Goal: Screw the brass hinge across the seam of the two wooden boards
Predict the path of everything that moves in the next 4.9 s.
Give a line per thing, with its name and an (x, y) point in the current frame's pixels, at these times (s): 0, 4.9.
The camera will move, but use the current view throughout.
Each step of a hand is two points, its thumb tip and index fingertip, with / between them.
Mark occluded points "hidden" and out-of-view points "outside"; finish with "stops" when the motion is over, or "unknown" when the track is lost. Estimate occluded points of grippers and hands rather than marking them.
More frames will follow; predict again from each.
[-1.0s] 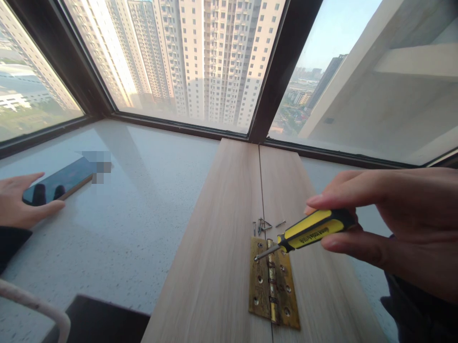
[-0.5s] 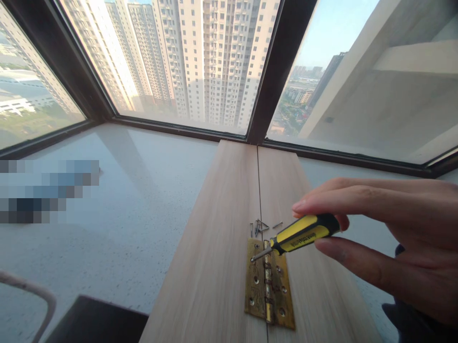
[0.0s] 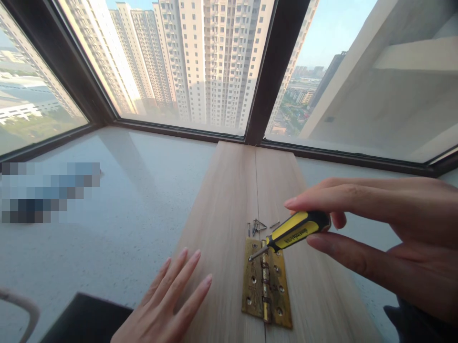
left hand: (200, 333)/(209, 279) (198, 296)/(218, 256)

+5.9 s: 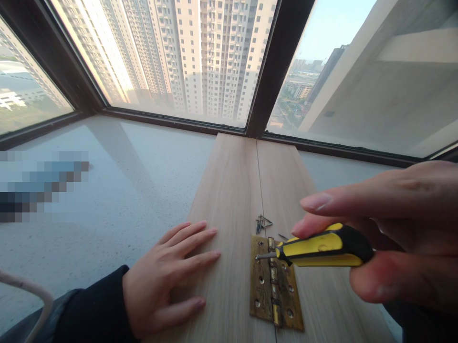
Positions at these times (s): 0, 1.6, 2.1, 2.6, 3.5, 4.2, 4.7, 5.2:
yellow and black screwdriver: (313, 249) hidden (312, 237) (309, 236) (305, 235) (284, 244) (302, 238) (304, 230)
small metal screw: (257, 257) hidden (258, 259) (257, 263) (254, 270) (254, 269) (254, 265) (255, 263)

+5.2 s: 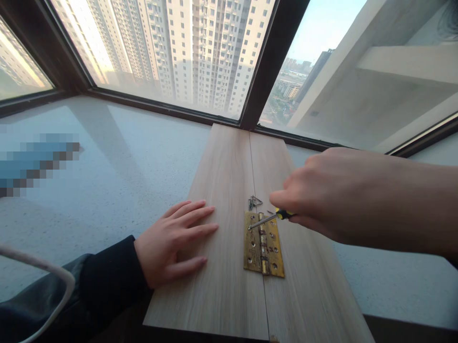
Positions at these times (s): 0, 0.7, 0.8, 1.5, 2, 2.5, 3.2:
yellow and black screwdriver: (289, 202) (289, 203) (285, 206) (286, 217) (262, 237) (264, 248) (263, 242)
small metal screw: (272, 212) (272, 212) (273, 215) (275, 234) (256, 242) hidden hidden

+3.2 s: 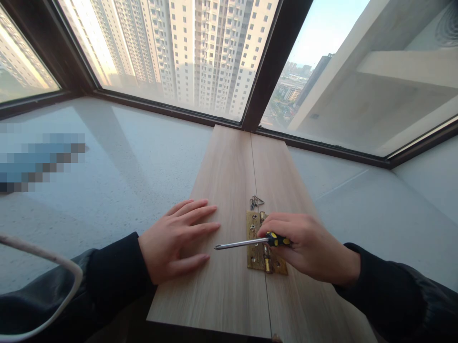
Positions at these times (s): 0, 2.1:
yellow and black screwdriver: (266, 239) (322, 237)
right hand: (271, 242)/(262, 242) (327, 243)/(322, 238)

